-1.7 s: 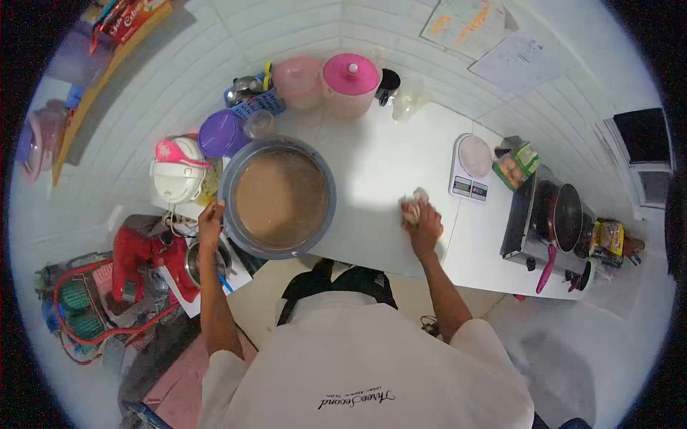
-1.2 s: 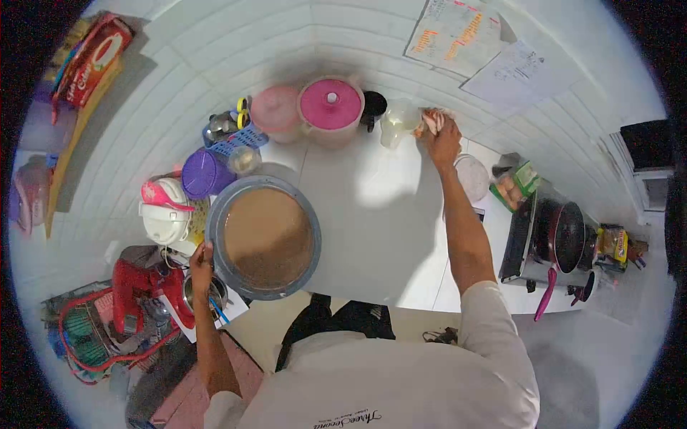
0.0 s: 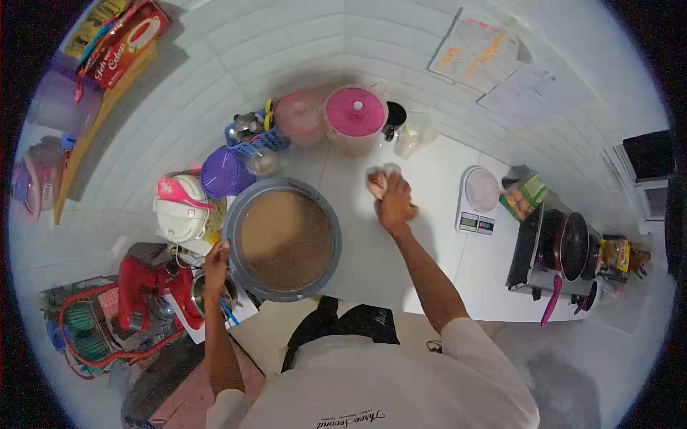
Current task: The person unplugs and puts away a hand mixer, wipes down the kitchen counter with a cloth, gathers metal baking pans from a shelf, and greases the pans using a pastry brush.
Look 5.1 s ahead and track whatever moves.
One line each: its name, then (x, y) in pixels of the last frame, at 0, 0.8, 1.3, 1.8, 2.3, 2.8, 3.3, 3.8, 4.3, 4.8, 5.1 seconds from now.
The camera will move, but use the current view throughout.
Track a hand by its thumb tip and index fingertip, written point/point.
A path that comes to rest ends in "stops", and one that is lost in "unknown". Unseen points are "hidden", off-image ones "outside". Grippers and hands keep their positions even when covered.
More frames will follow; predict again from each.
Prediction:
orange and white cloth: (384, 186) (375, 200) (325, 168) (421, 210) (397, 282) (389, 243) (445, 308) (438, 315) (397, 315) (427, 316) (493, 280)
left hand: (226, 246)/(225, 245) (226, 245)/(229, 241) (226, 246)/(228, 240) (227, 245)/(228, 240) (226, 245)/(229, 242) (226, 246)/(231, 248) (240, 284)/(250, 284) (297, 306)/(301, 313) (412, 328)/(411, 317) (439, 326)/(436, 315) (433, 317)/(426, 310)
right hand: (383, 197)/(392, 174) (374, 206)/(373, 190) (311, 188)/(298, 176) (419, 219)/(423, 203) (398, 293)/(394, 280) (386, 257)/(396, 237) (448, 324)/(455, 310) (440, 322)/(443, 315) (405, 323)/(411, 307) (441, 329)/(446, 315) (497, 302)/(509, 292)

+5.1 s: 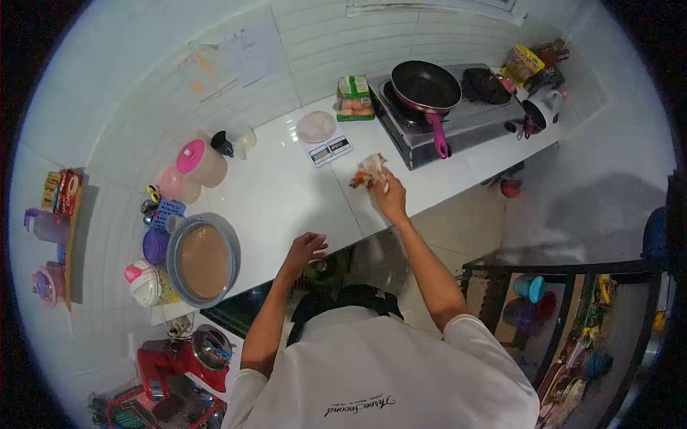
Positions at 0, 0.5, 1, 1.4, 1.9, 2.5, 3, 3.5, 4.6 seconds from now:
left hand: (322, 236)/(324, 238) (314, 238)/(320, 242) (342, 234)/(351, 224) (379, 280)/(392, 246) (356, 286)/(361, 270) (445, 322)/(448, 312) (600, 359)/(605, 350) unknown
right hand: (374, 181)/(382, 166) (377, 187)/(380, 191) (325, 251)/(329, 221) (396, 238)/(384, 232) (464, 314)/(462, 303) (506, 375)/(505, 366) (601, 414)/(607, 406) unknown

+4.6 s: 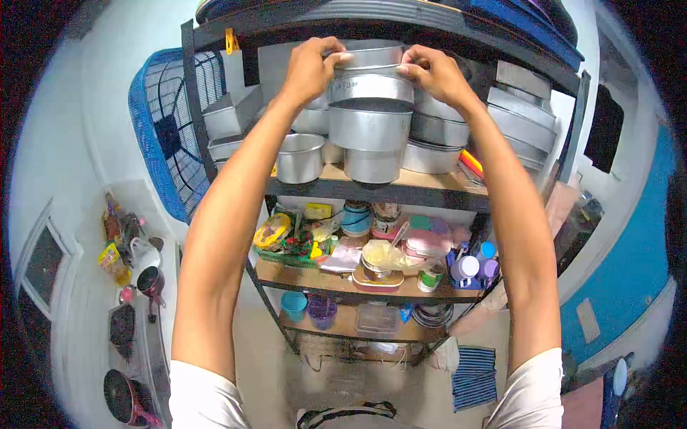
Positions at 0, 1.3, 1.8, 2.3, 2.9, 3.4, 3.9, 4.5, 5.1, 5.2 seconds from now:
deep round metal pan: (369, 57) (373, 42) (293, 83) (162, 146) (85, 331) hidden hidden outside outside outside
shallow round metal pan: (370, 71) (382, 95) (349, 161) (292, 175) (161, 290) (142, 413) outside outside outside outside
left hand: (349, 55)/(340, 49) (315, 36)/(320, 40) (219, 96)/(238, 98) (141, 184)/(148, 168) (75, 366)/(72, 338) unknown
right hand: (400, 67)/(406, 63) (437, 84)/(437, 78) (403, 144)/(405, 134) (355, 168)/(356, 152) (217, 270)/(207, 256) (166, 411)/(158, 405) outside outside outside outside

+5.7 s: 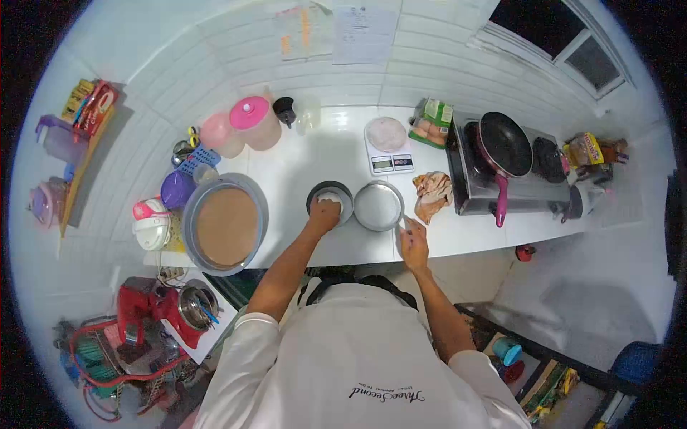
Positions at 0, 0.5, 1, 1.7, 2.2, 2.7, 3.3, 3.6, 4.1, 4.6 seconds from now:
small round metal tin: (328, 201) (304, 165) (290, 171) stops
left hand: (337, 217)/(332, 214) (311, 180)/(308, 182) (297, 181)/(296, 183) (431, 163)/(437, 148) (561, 301)/(570, 297) (568, 379)/(575, 375) (568, 399)/(575, 400) (569, 417)/(576, 420) unknown
right hand: (402, 231)/(408, 217) (411, 232)/(417, 219) (429, 257)/(436, 244) (513, 348)/(519, 348) outside unknown

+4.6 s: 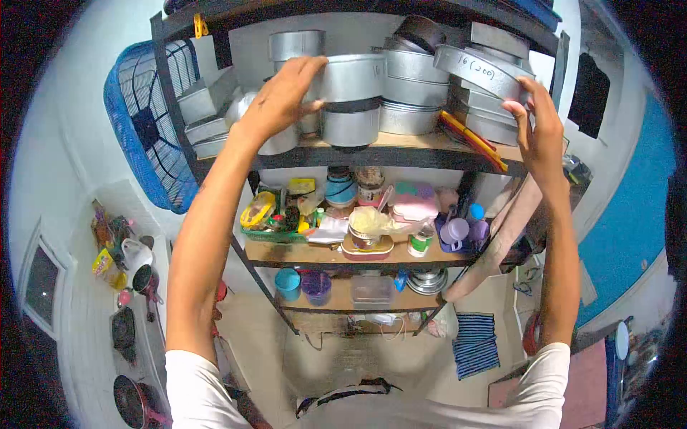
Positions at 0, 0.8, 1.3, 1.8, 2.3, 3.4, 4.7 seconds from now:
shallow round metal pan marked 16 (200): (482, 74) (379, 68) (175, 231) (151, 420) outside outside outside
wide deep round metal pan: (346, 78) (219, 166) (142, 353) hidden hidden hidden outside
left hand: (321, 100)/(326, 60) (183, 219)/(180, 183) (148, 393)/(137, 387) unknown
right hand: (510, 101)/(520, 79) (436, 97)/(441, 69) (254, 228)/(241, 214) (204, 419)/(192, 427) outside outside outside

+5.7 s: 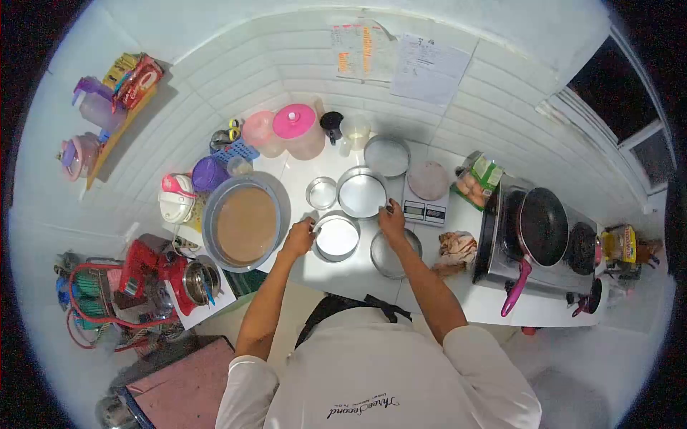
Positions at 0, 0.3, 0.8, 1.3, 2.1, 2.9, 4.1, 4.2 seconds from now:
small deep rimmed metal tin: hidden hidden hidden hidden hidden hidden (447, 341) (438, 326)
left hand: (315, 234)/(314, 226) (317, 233)/(315, 223) (323, 225)/(322, 212) (406, 255)/(415, 242) outside unknown
right hand: (380, 208)/(390, 198) (412, 231)/(427, 220) (411, 256)/(427, 248) (480, 358)/(497, 355) unknown

